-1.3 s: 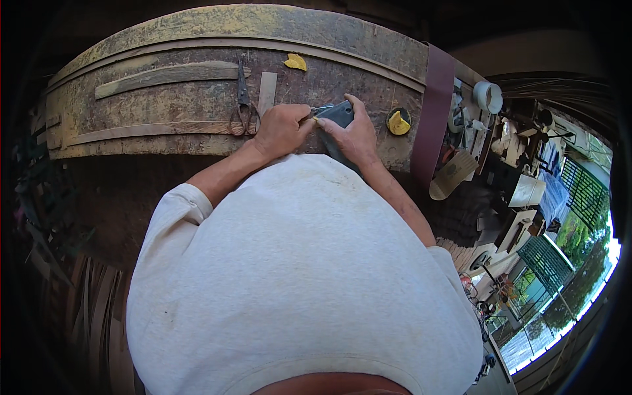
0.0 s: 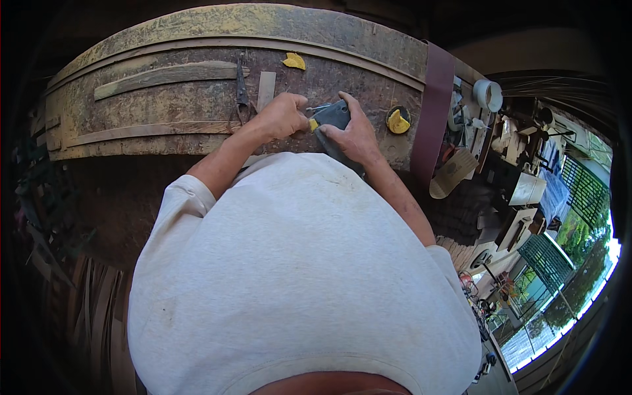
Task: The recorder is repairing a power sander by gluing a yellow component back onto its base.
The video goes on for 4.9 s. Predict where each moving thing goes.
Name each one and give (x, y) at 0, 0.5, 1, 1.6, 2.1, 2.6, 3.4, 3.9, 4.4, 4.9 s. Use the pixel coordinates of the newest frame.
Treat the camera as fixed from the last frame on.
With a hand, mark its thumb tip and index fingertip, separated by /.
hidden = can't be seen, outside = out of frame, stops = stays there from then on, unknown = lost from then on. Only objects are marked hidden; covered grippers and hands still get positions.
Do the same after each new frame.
right hand: (325, 129)/(344, 93) (323, 120)/(345, 97) (320, 118)/(347, 98) (325, 116)/(345, 96) (321, 120)/(346, 98) (321, 120)/(347, 98) (324, 116)/(344, 96) (323, 120)/(349, 95) (327, 116)/(346, 95) (327, 114)/(347, 94)

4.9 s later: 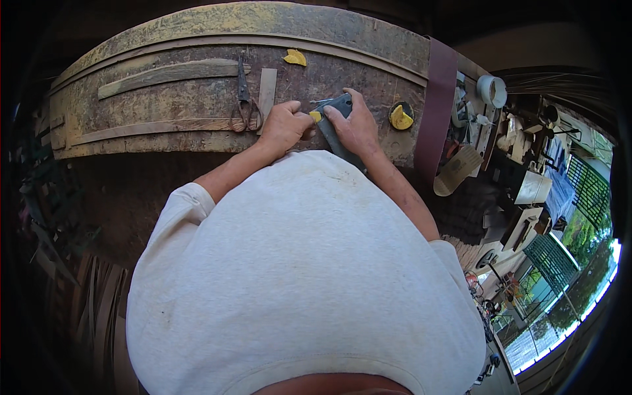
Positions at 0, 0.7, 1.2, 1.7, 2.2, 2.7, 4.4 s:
small yellow plastic piece: (315, 116) (315, 114) (316, 116) (318, 114) (319, 114) (320, 115) (294, 114)
left hand: (312, 119)/(304, 124) (314, 118)/(307, 118) (314, 118)/(308, 113) (317, 116)/(308, 116) (316, 117)/(308, 122) (318, 121)/(302, 123) (291, 118)/(285, 122)

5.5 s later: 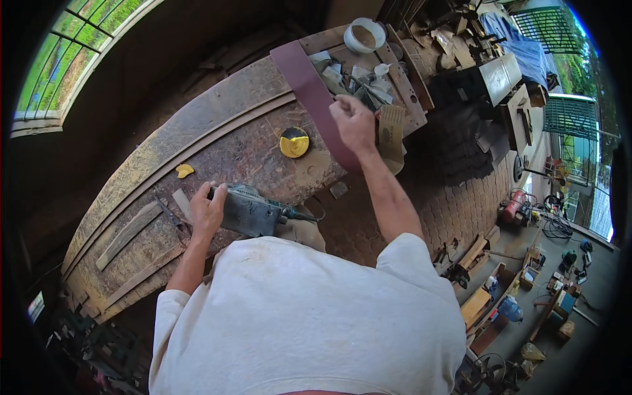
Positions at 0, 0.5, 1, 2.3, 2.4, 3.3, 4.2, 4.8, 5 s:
dark green power sander: (249, 211) (247, 211) (246, 210) (236, 211) (236, 211) (241, 207) (228, 204) (226, 207) (222, 206)
small white glue bottle: (381, 70) (385, 68) (234, 160) (221, 167) (220, 167) (235, 170) (204, 220) (208, 220) (209, 218)
left hand: (223, 186)/(221, 190) (221, 190)/(217, 194) (228, 189)/(221, 183) (151, 165)/(145, 174) (189, 181)/(187, 161) (228, 184)/(234, 171) (197, 235)/(200, 218) (200, 232)/(198, 221) (202, 231)/(200, 219)
right hand: (333, 106)/(337, 98) (389, 61)/(391, 62) (239, 145)/(237, 145) (220, 178)/(217, 173) (225, 173)/(221, 168) (234, 173)/(234, 151) (239, 209)/(226, 205) (238, 216)/(228, 210) (235, 215)/(224, 212)

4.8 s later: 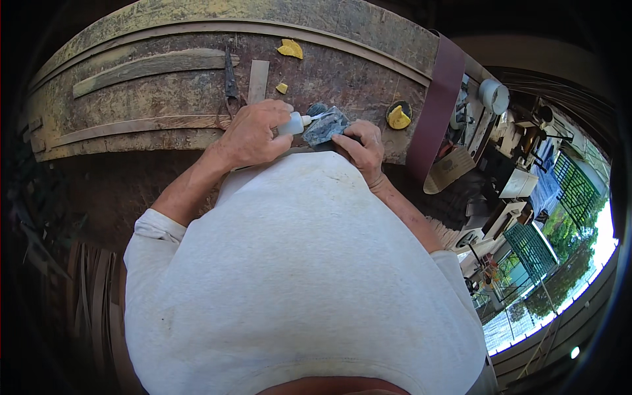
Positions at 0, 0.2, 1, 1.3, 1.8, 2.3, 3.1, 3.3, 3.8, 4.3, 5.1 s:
small white glue bottle: (292, 123) (297, 124) (302, 126) (304, 123) (290, 135) (282, 144) (277, 140) (277, 130) (284, 120) stops
left hand: (284, 135)/(289, 121) (289, 136)/(294, 121) (296, 136)/(294, 129) (297, 135)/(294, 129) (284, 146)/(280, 142) (277, 156)/(272, 152) (273, 154)/(273, 148) (272, 147)/(274, 134) (280, 135)/(282, 112) stops
right hand: (333, 146)/(336, 137) (334, 144)/(334, 137) (331, 143)/(330, 136) (331, 142)/(330, 135) (333, 141)/(330, 133) (332, 139)/(332, 133) (333, 137)/(331, 129) (332, 132)/(338, 114) (325, 120)/(326, 106) (327, 114)/(327, 108) (333, 105)/(328, 104)

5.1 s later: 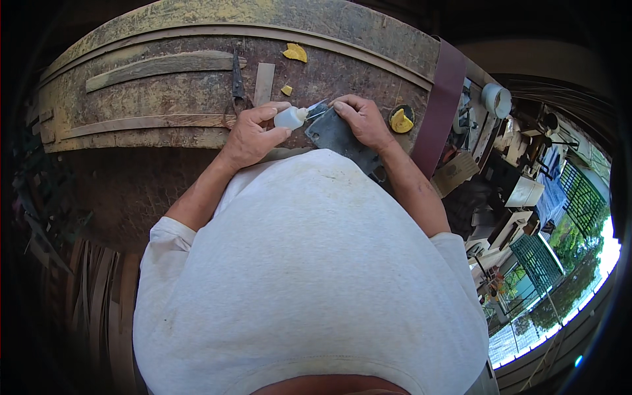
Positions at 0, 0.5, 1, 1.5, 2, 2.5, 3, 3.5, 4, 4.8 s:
dark green power sander: (337, 133) (342, 137) (345, 133) (344, 135) (342, 133) (336, 136) (336, 137) (329, 134) stops
small white glue bottle: (289, 118) (276, 131) (284, 139) (288, 135) (280, 137) (277, 123) (281, 119) (291, 120) (290, 113) (323, 99)
left hand: (284, 133)/(290, 108) (272, 143)/(277, 124) (282, 148)/(280, 140) (287, 147)/(281, 139) (279, 149)/(277, 138) (273, 136)/(277, 114) (278, 132)/(283, 111) (283, 136)/(289, 120) (281, 126)/(288, 111) (304, 95)/(310, 99)
right hand: (335, 106)/(331, 106) (320, 123)/(326, 109) (325, 110)/(329, 102) (320, 112)/(327, 102) (320, 115)/(329, 88) (323, 119)/(327, 110) (336, 119)/(328, 106) (337, 129)/(342, 112) (338, 130)/(344, 123) (334, 136)/(337, 131)

